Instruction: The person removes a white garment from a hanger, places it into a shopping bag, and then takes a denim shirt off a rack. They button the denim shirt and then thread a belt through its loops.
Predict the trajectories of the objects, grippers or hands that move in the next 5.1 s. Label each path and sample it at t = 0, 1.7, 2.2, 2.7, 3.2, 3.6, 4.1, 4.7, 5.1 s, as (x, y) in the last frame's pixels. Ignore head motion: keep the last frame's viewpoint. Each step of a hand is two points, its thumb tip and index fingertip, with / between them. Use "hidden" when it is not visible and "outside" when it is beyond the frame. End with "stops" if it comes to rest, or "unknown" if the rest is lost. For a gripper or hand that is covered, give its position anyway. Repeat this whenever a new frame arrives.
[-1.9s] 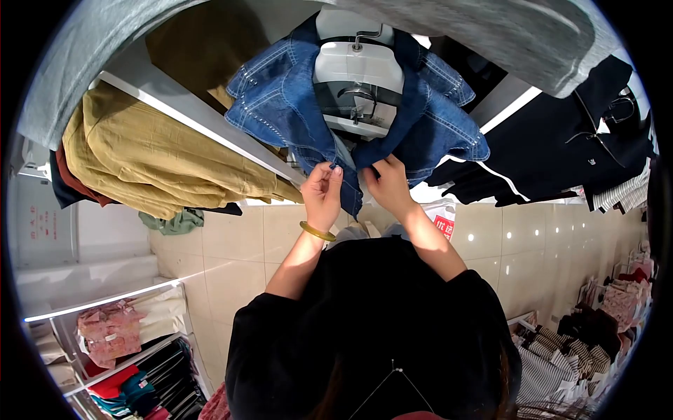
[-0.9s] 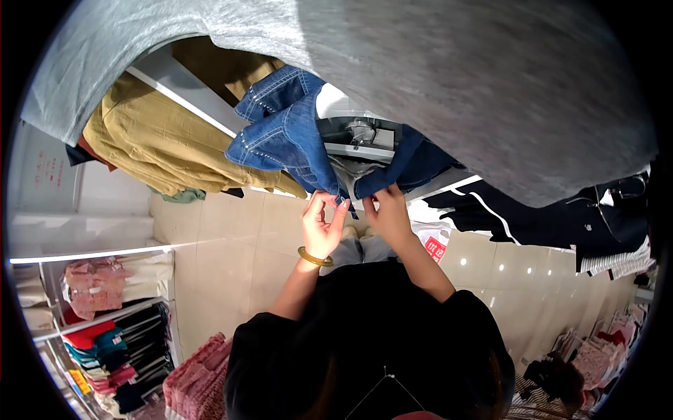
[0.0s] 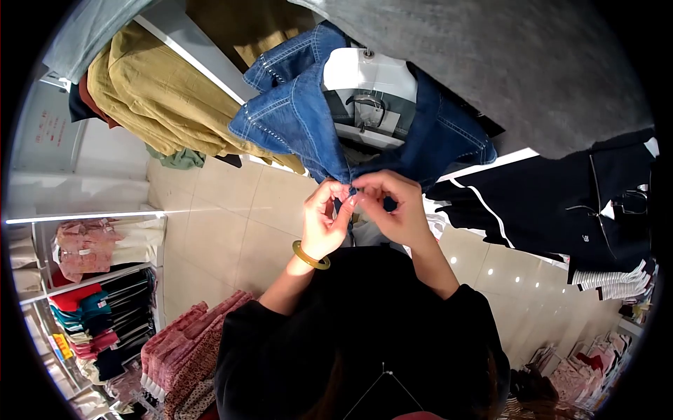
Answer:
blue denim shirt: (347, 163) (321, 136) (320, 137) (318, 134) (327, 148) (335, 156) stops
right hand: (364, 197)/(359, 185) (380, 154)/(383, 136) (394, 158)/(409, 144) (373, 147)/(378, 136) (362, 173)/(360, 167) (366, 183)/(361, 174) (360, 186)/(358, 181) stops

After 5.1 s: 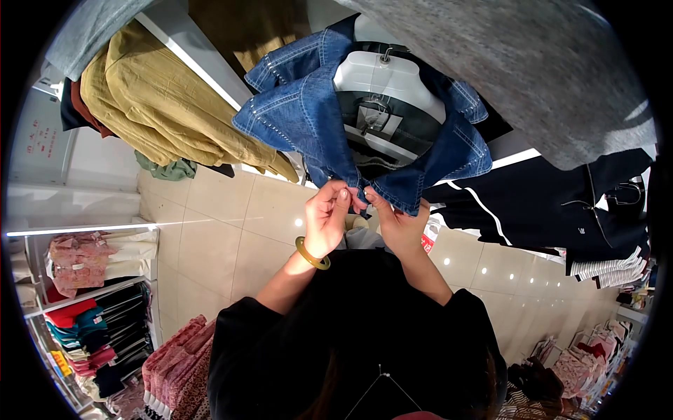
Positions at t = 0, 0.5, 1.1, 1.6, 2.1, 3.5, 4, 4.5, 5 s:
blue denim shirt: (347, 166) (343, 163) (345, 159) (340, 158) (386, 152) (398, 156) (409, 157) (422, 154) (430, 144)
left hand: (354, 194)/(353, 190) (356, 197)/(350, 195) (355, 193)/(350, 190) (348, 185)/(351, 191) (266, 119)/(257, 103) (260, 108)/(258, 106) (367, 165)/(342, 152) (348, 160)/(347, 159) (355, 175)/(352, 176)
right hand: (371, 193)/(372, 189) (362, 200)/(364, 188) (365, 194)/(367, 188) (366, 185)/(370, 175) (467, 161)/(488, 148) (476, 181)/(501, 166) (389, 193)/(393, 187) (358, 162)/(357, 144) (369, 154)/(371, 144)

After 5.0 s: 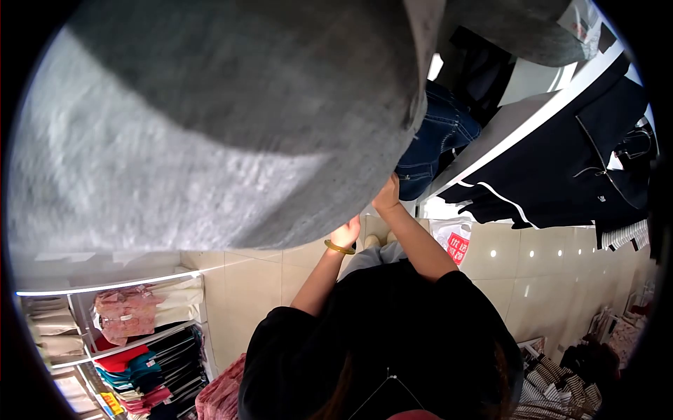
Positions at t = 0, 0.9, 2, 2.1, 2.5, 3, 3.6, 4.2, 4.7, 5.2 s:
blue denim shirt: (423, 152) (385, 167) (344, 168) (341, 169) (335, 188) (348, 193) (351, 192) (350, 190) (354, 187) (357, 181)
right hand: (367, 178)/(366, 168) (362, 189)/(364, 188) unknown

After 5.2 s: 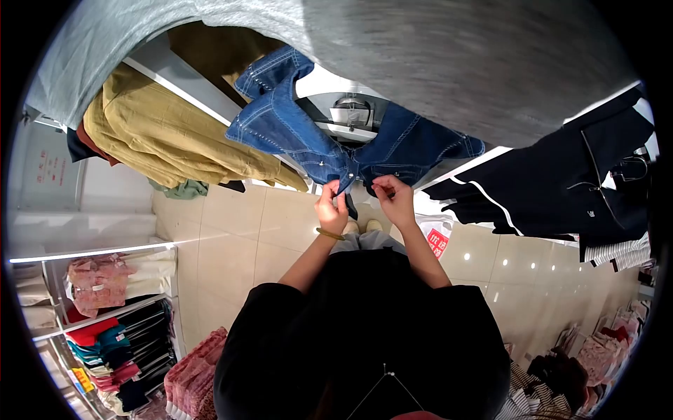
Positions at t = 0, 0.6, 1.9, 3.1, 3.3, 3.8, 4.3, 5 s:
blue denim shirt: (352, 161) (347, 161) (332, 172) (353, 173) stops
left hand: (343, 190)/(339, 184) (346, 197)/(343, 195) (350, 210)/(348, 209) (348, 237)/(347, 235) (347, 234)/(346, 233) (357, 231)/(359, 229) (356, 236)/(354, 235) (348, 235)/(345, 235)
right hand: (375, 188)/(374, 181) (361, 181)/(361, 174) (366, 191)/(368, 190) (359, 234)/(359, 230) (357, 234)/(356, 231) (367, 229)/(367, 225) (362, 233)/(366, 229) (356, 232)/(358, 225)

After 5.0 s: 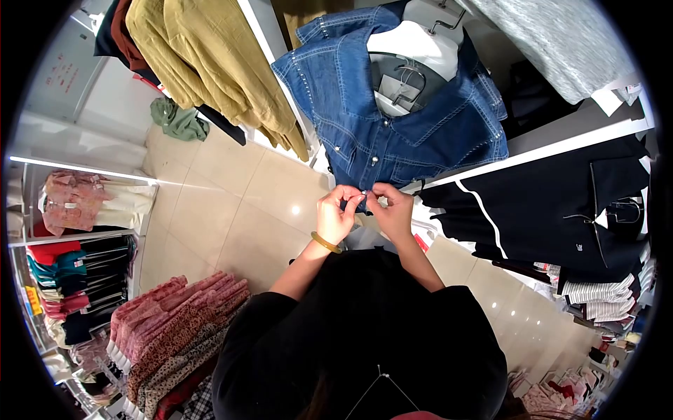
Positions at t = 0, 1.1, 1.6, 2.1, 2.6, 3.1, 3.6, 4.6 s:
left hand: (360, 195)/(356, 195) (355, 198)/(355, 195) (356, 200)/(355, 199) (357, 199)/(358, 198) (364, 213)/(354, 191) (349, 194)/(351, 189) (364, 203)/(361, 195) (349, 206)/(346, 205)
right hand: (368, 195)/(372, 189) (364, 198)/(369, 183) (365, 199)/(370, 186) (368, 197)/(368, 190) (360, 196)/(362, 189) (367, 202)/(369, 196) (368, 198)/(375, 190) (361, 209)/(367, 209)

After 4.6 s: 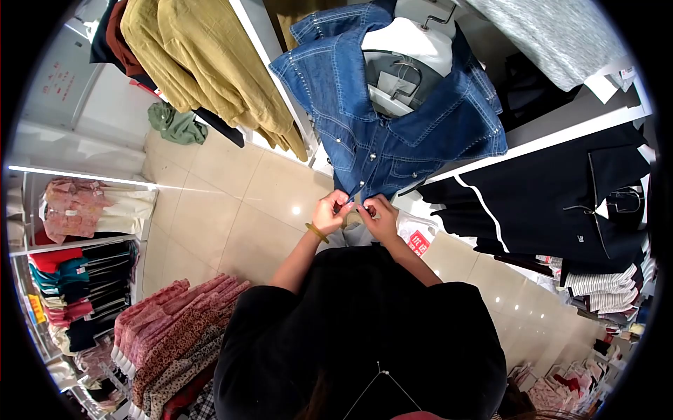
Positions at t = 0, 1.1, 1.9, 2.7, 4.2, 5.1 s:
left hand: (349, 204)/(346, 203) (358, 201)/(356, 200) (358, 203)/(358, 203) (359, 203)/(356, 203) (326, 102)/(344, 105) (326, 176)/(325, 157)

